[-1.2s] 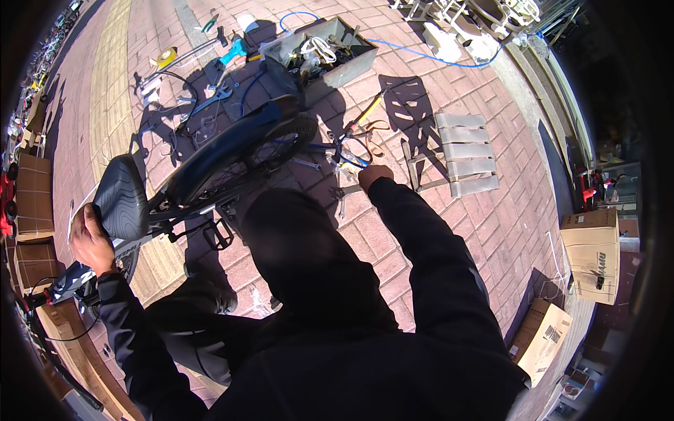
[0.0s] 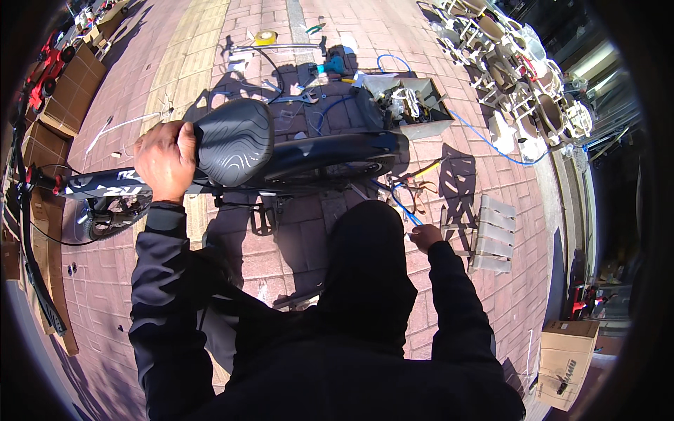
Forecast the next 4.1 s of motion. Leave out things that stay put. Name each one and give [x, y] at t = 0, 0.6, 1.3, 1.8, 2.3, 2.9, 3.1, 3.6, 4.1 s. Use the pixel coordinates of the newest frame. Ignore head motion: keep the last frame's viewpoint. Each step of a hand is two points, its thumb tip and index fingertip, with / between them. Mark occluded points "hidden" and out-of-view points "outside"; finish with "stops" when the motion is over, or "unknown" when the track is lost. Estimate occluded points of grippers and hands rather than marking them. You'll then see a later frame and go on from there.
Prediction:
black bicycle: [216, 177] [214, 184] [206, 198] [206, 181] [207, 180] [198, 182] [208, 175] [231, 176] [229, 175]
left hand: [189, 124]/[183, 125] [185, 145]/[178, 144] [171, 168]/[167, 165] [183, 157]/[176, 156] [220, 128]/[201, 126] [248, 182]/[218, 135] [212, 183]/[178, 139] [274, 192]/[235, 136] [247, 139]/[212, 112]
right hand: [406, 236]/[413, 232] [398, 181]/[391, 162] [360, 209]/[362, 206] [347, 216]/[347, 213] [348, 218]/[351, 214] [342, 223]/[344, 213] [340, 223]/[344, 215] [330, 224]/[334, 217] [332, 223]/[336, 217]

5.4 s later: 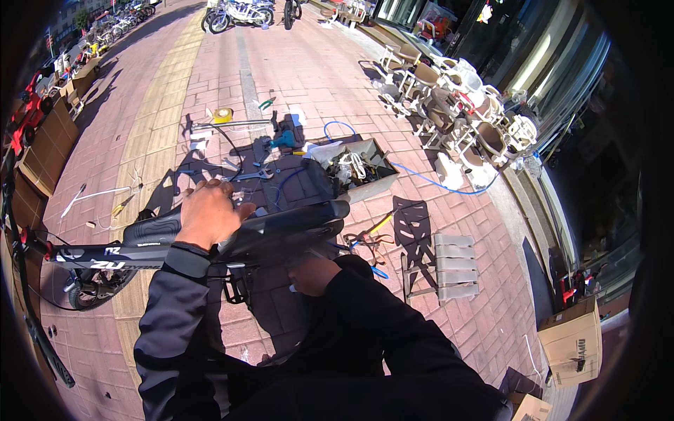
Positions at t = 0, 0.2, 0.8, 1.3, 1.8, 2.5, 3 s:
black bicycle: [205, 250] [202, 251] [208, 251] [206, 251] [201, 249] [188, 251] [188, 251]
left hand: [248, 206]/[225, 190] [248, 199]/[226, 200] [240, 195]/[218, 183] [220, 252]/[191, 220] [154, 238]/[134, 224] [219, 295]/[202, 279] [281, 354]/[282, 348]
right hand: [298, 288]/[300, 281] [297, 288]/[300, 280] [294, 285]/[299, 279] [299, 283]/[300, 280] [298, 284]/[300, 279] [303, 276]/[303, 268] [318, 340]/[308, 326]

